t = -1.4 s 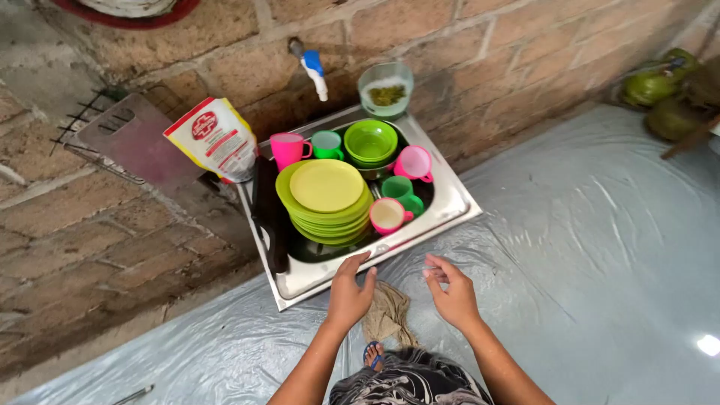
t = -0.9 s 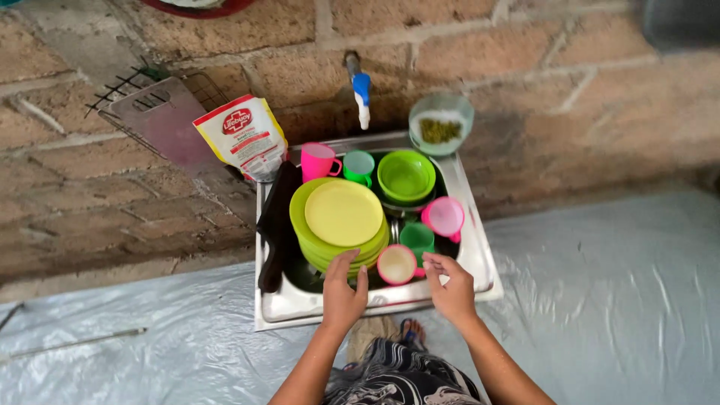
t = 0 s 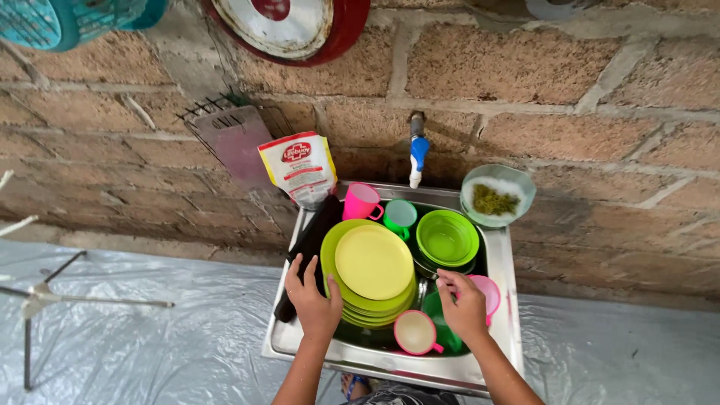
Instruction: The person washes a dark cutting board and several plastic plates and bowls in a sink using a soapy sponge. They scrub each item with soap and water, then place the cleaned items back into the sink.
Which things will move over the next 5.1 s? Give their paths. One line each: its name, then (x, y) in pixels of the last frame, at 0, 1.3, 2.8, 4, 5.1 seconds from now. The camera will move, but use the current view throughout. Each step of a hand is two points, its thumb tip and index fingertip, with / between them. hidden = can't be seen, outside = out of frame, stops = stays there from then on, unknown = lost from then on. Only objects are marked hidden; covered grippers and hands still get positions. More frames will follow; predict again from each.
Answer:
dark wooden cutting board: (314, 239) (300, 240) (407, 246) (402, 240) (418, 252)
left hand: (327, 276)/(315, 258) (285, 264)/(279, 273) (366, 240)/(367, 249) (362, 247)/(353, 260) (366, 266)/(378, 271)
right hand: (440, 282)/(439, 272) (470, 256)/(466, 247) (395, 213)/(392, 184) (417, 174)/(435, 168) (444, 207)/(453, 200)

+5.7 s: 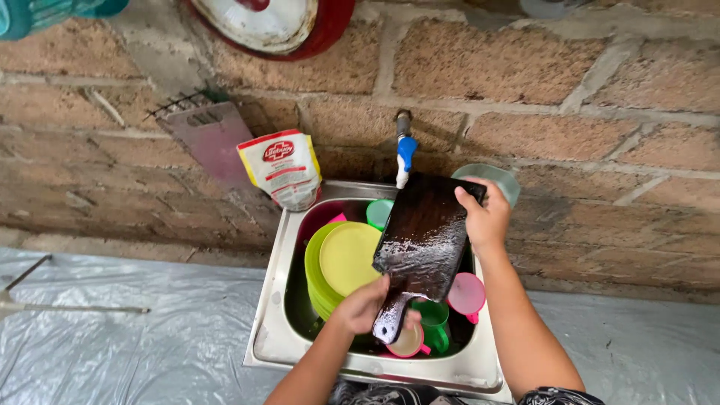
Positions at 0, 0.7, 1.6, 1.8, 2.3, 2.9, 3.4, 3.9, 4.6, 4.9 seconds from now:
dark wooden cutting board: (428, 236) (396, 233) (396, 228) (402, 229) (412, 243) (422, 257) (430, 248) (421, 222) (418, 233) (413, 241)
yellow-green sponge: (471, 194) (469, 189) (465, 194) (437, 201) (431, 203) (430, 202) (403, 241) (398, 258) (396, 235) (443, 192)
left hand: (387, 279)/(414, 285) (391, 294)/(370, 291) (396, 287)/(374, 284) (403, 288)/(381, 285) (406, 309)/(381, 294) (405, 321)/(396, 302) (399, 319)/(399, 295) (385, 303)/(388, 287) (391, 303)/(388, 292) (399, 308)/(396, 287)
right hand: (458, 190)/(466, 179) (448, 197)/(458, 177) (469, 184)/(463, 187) (436, 200)/(425, 196) (422, 198)/(425, 193) (425, 199)/(430, 192) (394, 236)/(398, 230) (381, 257)/(390, 255) (413, 216)/(403, 190) (452, 179)/(451, 182)

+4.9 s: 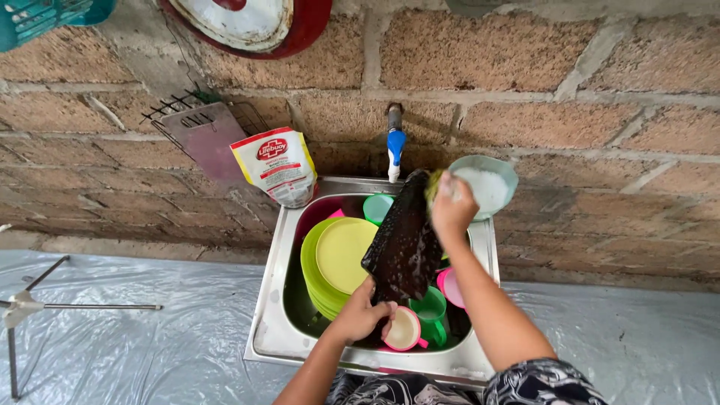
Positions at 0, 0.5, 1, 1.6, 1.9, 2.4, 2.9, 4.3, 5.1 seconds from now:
dark wooden cutting board: (407, 239) (408, 232) (407, 229) (424, 236) (415, 246) (431, 230) (443, 241) (407, 244) (405, 254)
yellow-green sponge: (438, 188) (426, 223) (390, 270) (373, 276) (441, 194) (380, 296) (473, 224) (397, 243) (421, 190)
left hand: (393, 306)/(391, 284) (396, 304)/(382, 289) (391, 304)/(392, 276) (390, 311)/(388, 312) (396, 310)/(383, 295) (358, 262)/(408, 271) (406, 309)/(413, 265) (387, 320)/(387, 301) (390, 326)/(376, 315)
right hand: (447, 174)/(447, 177) (428, 228)/(425, 219) (393, 270)/(388, 246) (369, 280)/(359, 265) (435, 198)/(440, 181) (373, 294)/(375, 270) (492, 200)/(477, 196) (397, 246)/(403, 238) (418, 181)/(426, 191)

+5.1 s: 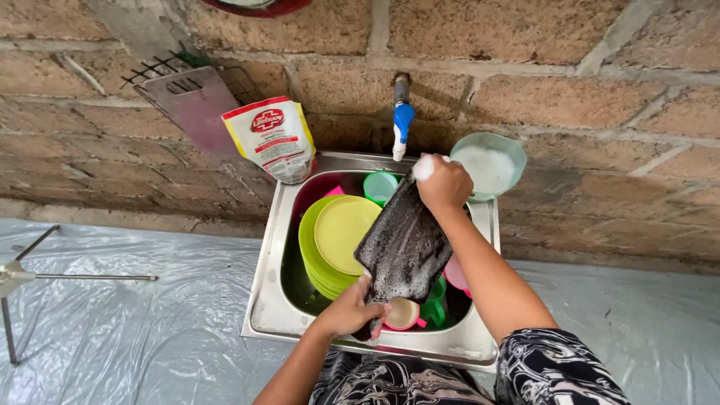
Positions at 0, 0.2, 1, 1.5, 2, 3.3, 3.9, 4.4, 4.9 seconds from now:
dark wooden cutting board: (407, 236) (414, 227) (409, 221) (395, 222) (390, 234) (383, 223) (378, 237) (396, 241) (407, 246)
yellow-green sponge: (425, 169) (373, 239) (374, 229) (362, 262) (430, 180) (370, 282) (429, 217) (445, 211) (431, 173)
left hand: (390, 308)/(376, 297) (388, 305)/(380, 285) (379, 300)/(375, 275) (372, 308)/(375, 313) (379, 305)/(369, 297) (371, 303)/(362, 290) (367, 302)/(355, 302) (380, 310)/(373, 300) (379, 309)/(373, 301)
right hand: (423, 159)/(430, 170) (367, 238)/(380, 225) (361, 228)/(375, 222) (347, 263)/(353, 250) (426, 182)/(429, 174) (358, 282)/(368, 272) (417, 206)/(428, 216) (442, 221)/(446, 204) (416, 167)/(426, 172)

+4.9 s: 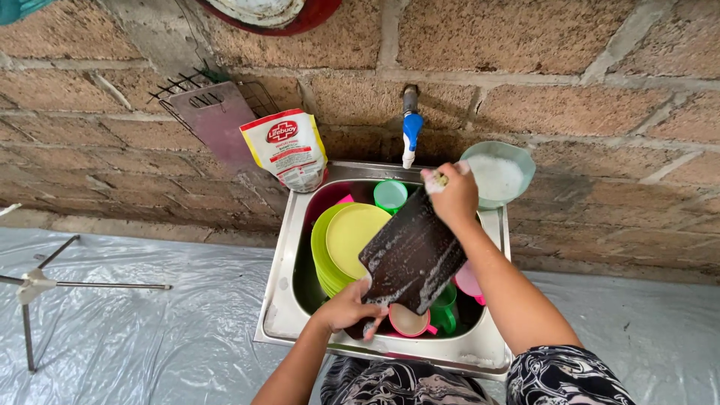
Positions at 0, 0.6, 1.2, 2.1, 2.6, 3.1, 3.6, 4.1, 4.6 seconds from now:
dark wooden cutting board: (416, 247) (392, 216) (271, 259) (284, 285) (282, 281) (277, 289) stops
yellow-green sponge: (439, 179) (367, 298) (351, 259) (332, 252) (392, 236) (508, 181) (481, 163) (472, 164) (466, 165)
left hand: (388, 311)/(383, 303) (325, 253)/(368, 256) (278, 311)/(289, 334) (287, 330)/(282, 359) (302, 287)/(293, 292) (384, 244)/(372, 229) (421, 230)/(409, 210) (409, 224)/(401, 200) (407, 222)/(402, 198)
right hand: (423, 173)/(434, 179) (344, 315)/(356, 304) (335, 254)/(345, 261) (317, 255)/(326, 253) (383, 226)/(389, 227) (518, 164)/(521, 165) (476, 180)/(482, 161) (468, 170)/(471, 172) (465, 175)/(472, 169)

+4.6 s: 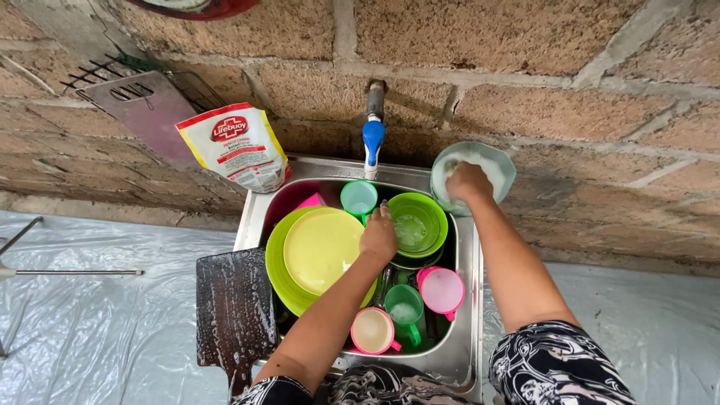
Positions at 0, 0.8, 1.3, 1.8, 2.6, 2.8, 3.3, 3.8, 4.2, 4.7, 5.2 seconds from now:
yellow-green sponge: (452, 171) (460, 175) (462, 172) (461, 177) (388, 227) (356, 259) (374, 242) (364, 247) (358, 242) (357, 246) (315, 291)
small pale yellow plate: (324, 251) (324, 251) (342, 260) (352, 270) (369, 268) (381, 271) (376, 284) (348, 276) (354, 291) (345, 282) (342, 290)
left hand: (384, 233)/(380, 206) (380, 235)/(376, 219) (326, 245)/(302, 220) (320, 240)/(302, 234) (355, 287)/(346, 243) (355, 301)/(349, 251) (354, 310)/(352, 259) (331, 311)/(325, 260) (332, 316)/(329, 265) (321, 308)/(313, 259) (282, 285)/(342, 265)
right hand: (449, 183)/(459, 174) (453, 189)/(469, 171) (462, 187)/(478, 167) (460, 186)/(469, 181) (388, 236)/(389, 218) (341, 273)/(346, 260) (364, 252)/(379, 230) (356, 261)/(368, 230) (364, 254)/(349, 203) (346, 258)/(351, 218) (287, 322)/(313, 248)

